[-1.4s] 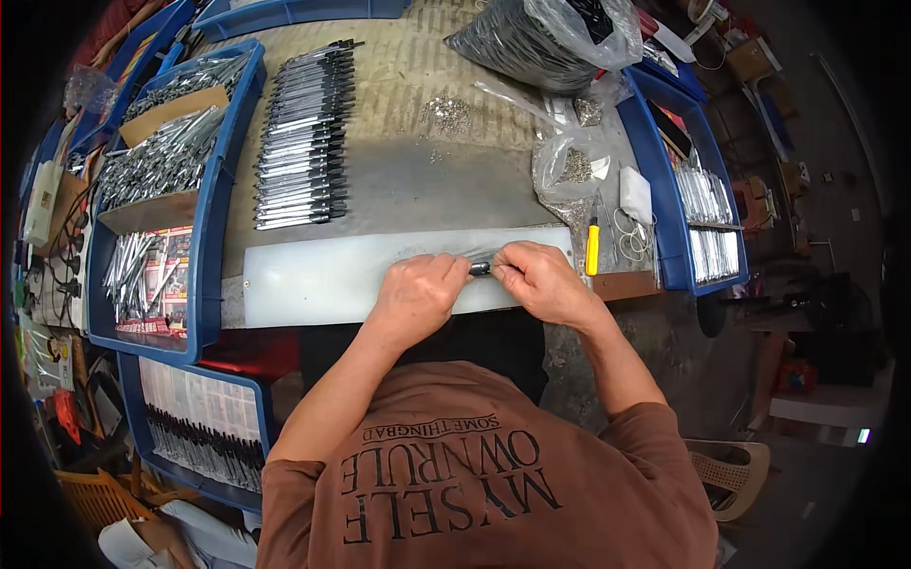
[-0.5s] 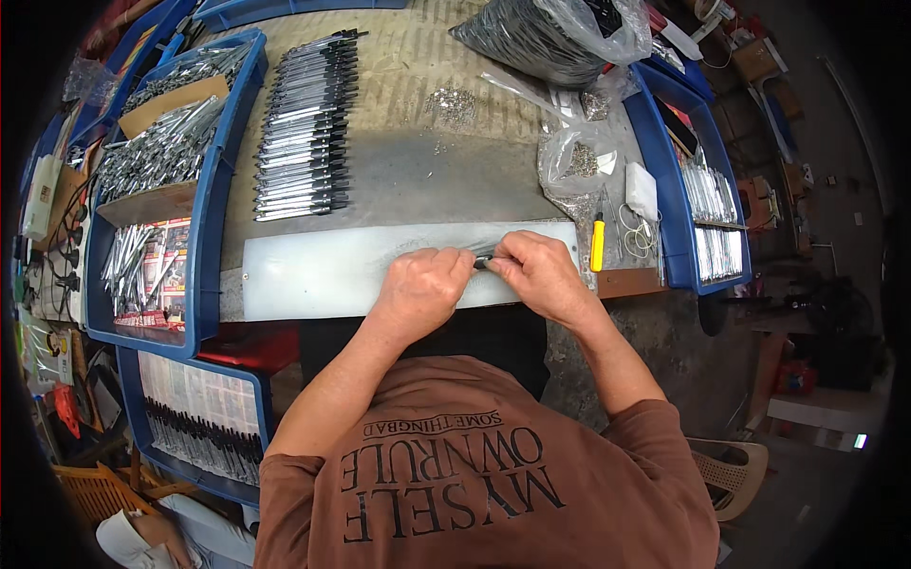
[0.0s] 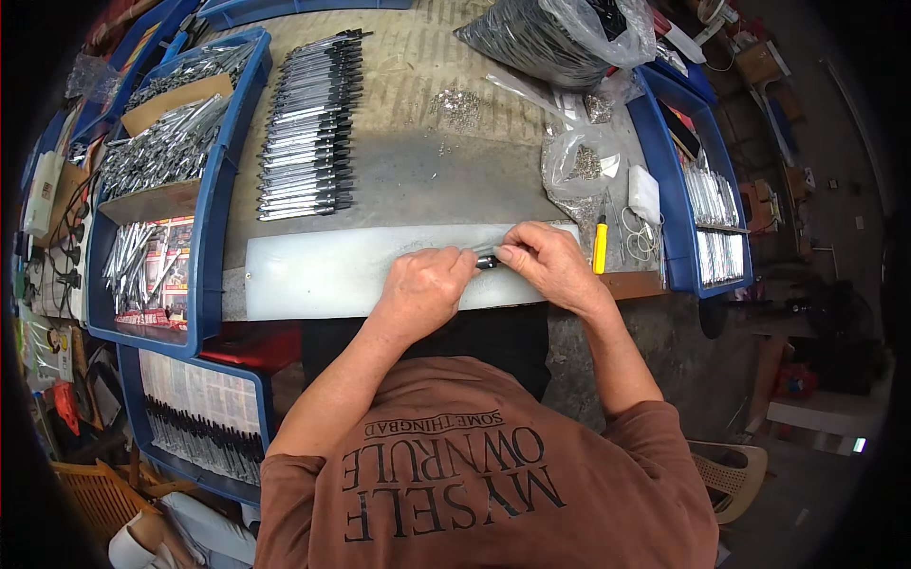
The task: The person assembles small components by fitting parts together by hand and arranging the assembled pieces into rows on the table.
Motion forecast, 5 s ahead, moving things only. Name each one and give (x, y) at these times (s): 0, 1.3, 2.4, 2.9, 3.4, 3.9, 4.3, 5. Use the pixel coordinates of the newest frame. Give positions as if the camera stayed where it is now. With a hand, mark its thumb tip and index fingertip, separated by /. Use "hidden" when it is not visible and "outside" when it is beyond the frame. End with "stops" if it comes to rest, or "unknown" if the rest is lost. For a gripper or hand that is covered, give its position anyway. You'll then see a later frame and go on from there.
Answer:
pair of silver pens with black grips: (481, 262) (476, 265) (475, 266) (426, 236) (321, 116) hidden hidden hidden
left hand: (475, 271)/(466, 263) (469, 271)/(459, 270) (467, 273)/(463, 268) (412, 249)/(413, 234) (318, 125)/(321, 116) (321, 116)/(332, 104) (322, 118)/(334, 103) (167, 237)/(160, 222)
right hand: (502, 254)/(510, 248) (529, 167)/(533, 161) (490, 274)/(487, 257) (466, 267)/(466, 238) (468, 262)/(468, 239) unknown

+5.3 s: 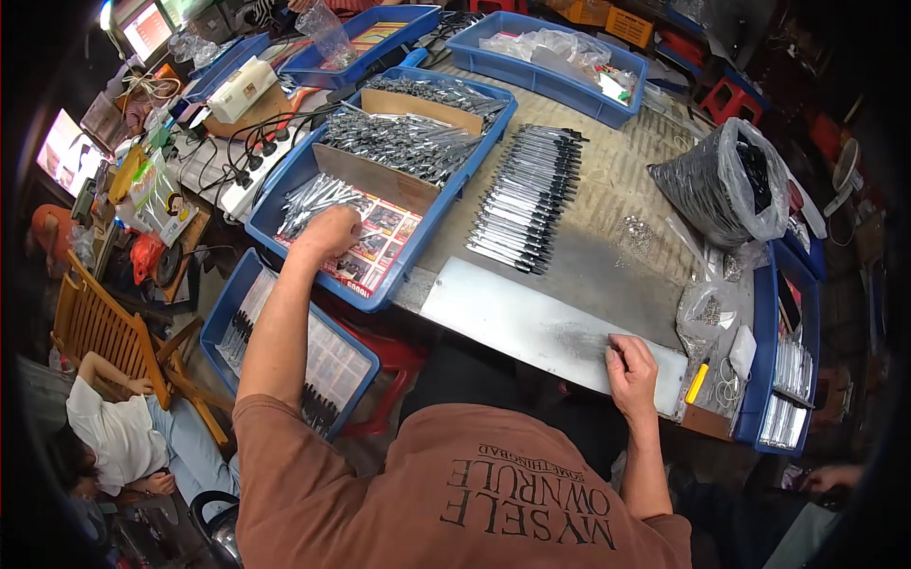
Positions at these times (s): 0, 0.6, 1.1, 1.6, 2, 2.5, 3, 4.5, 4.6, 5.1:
silver pen barrel: hidden (414, 209) (575, 327) (586, 350) (567, 330) (567, 336) (556, 336) (615, 356) (617, 355) (597, 351)
silver pen barrel: hidden hidden hidden hidden hidden hidden hidden (673, 366) (646, 355) (602, 360)
left hand: (353, 234)/(354, 230) (417, 218)/(421, 202) (583, 331)/(581, 324) (593, 352)/(593, 348) (573, 323)/(569, 321) (573, 328)/(569, 327) (562, 330)/(558, 330) (621, 346)/(615, 352) (624, 346)/(621, 351) (608, 346)/(606, 350)
right hand: (611, 351)/(614, 339) (616, 350)/(617, 339) (582, 363)/(576, 362) (597, 383)/(592, 380) (768, 354)/(767, 351) (763, 362)/(767, 362) (776, 336)/(776, 337) (675, 366)/(667, 364) (649, 371)/(639, 369) (604, 373)/(594, 372)

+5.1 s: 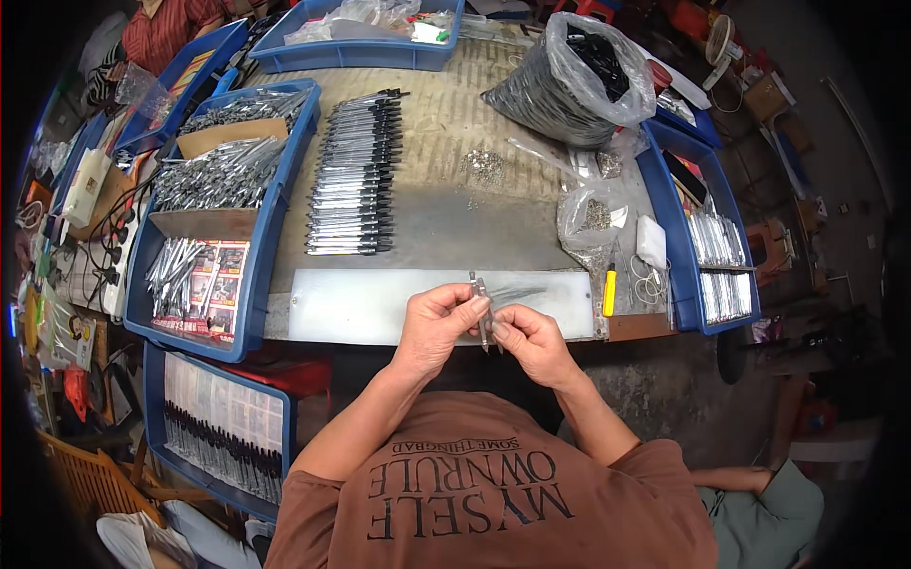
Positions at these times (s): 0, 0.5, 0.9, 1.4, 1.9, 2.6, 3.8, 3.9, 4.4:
silver pen barrel: (477, 307) (481, 313) (481, 313) (480, 312) (479, 312) (490, 338) (477, 291) stops
silver pen barrel: (488, 313) (491, 313) (489, 313) (486, 312) (486, 314) (495, 337) (479, 295) stops
left hand: (485, 299)/(487, 302) (487, 304)/(491, 305) (487, 307)/(491, 304) (487, 305)/(492, 304) (485, 306)/(492, 306) (492, 345)/(486, 343) (470, 297)/(465, 294) stops
right hand: (495, 326)/(486, 327) (494, 325)/(487, 324) (492, 325)/(487, 324) (490, 325)/(486, 323) (487, 326)/(485, 322) (503, 330)/(507, 324) (626, 115)/(621, 111) (610, 98)/(607, 93) (604, 87)/(603, 87)

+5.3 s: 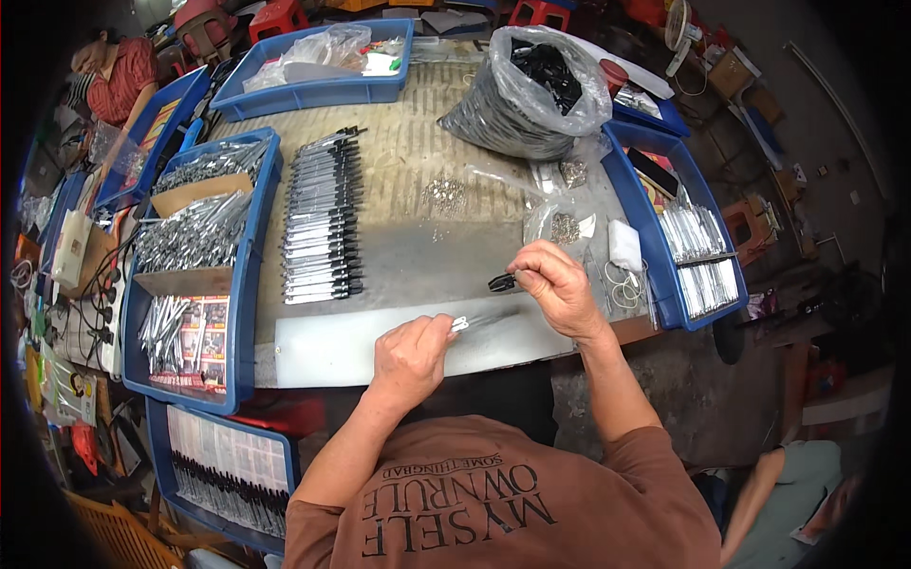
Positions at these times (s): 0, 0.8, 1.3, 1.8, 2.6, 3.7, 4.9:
silver pen barrel: (455, 323) (463, 351) (464, 355) (465, 362) (476, 368) (465, 337) (464, 334)
silver pen barrel: (458, 327) (465, 357) (465, 360) (466, 367) (477, 373) (466, 341) (465, 338)
pair of black pen grips: (503, 282) (489, 341) (480, 353) (480, 360) (487, 369) (474, 337) (473, 335)
left hand: (451, 330)/(446, 327) (460, 356)/(455, 349) (462, 362)/(458, 353) (461, 368)/(459, 358) (469, 376)/(468, 364) (461, 345)/(458, 340) (460, 341)/(457, 335)
right hand: (518, 273)/(516, 268) (499, 324)/(494, 325) (489, 339)/(490, 334) (492, 361)/(488, 343) (493, 378)/(493, 359) (535, 307)/(532, 289) (560, 237)/(561, 238)

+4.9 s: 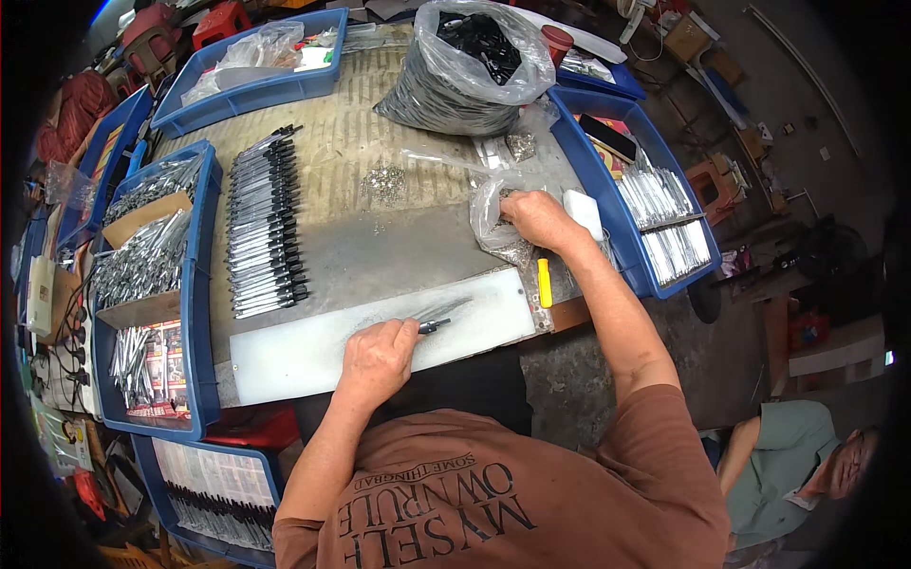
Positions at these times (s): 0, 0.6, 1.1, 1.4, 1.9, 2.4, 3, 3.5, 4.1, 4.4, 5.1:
right hand: (513, 213)/(514, 214) (513, 211)/(513, 211) (455, 310)/(462, 305) (446, 321)/(452, 316) (444, 317)/(454, 310) (519, 209)/(518, 205) (515, 214)/(518, 214) (514, 213)/(515, 211) (519, 212)/(519, 213) (522, 212)/(519, 212) (517, 205)/(520, 203)

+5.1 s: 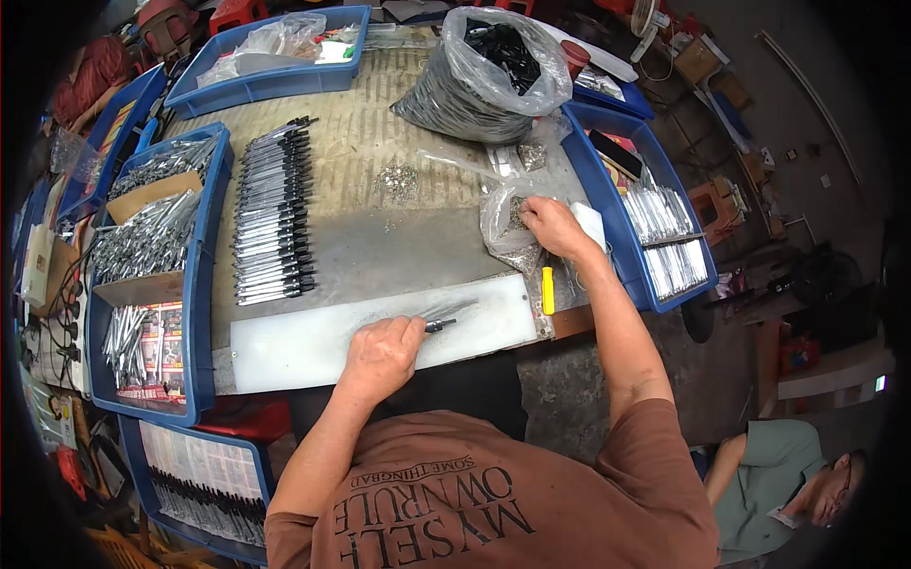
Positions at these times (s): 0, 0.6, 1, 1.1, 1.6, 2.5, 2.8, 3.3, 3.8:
right hand: (522, 214)/(525, 213) (480, 275)/(481, 274) (442, 319)/(444, 314) stops

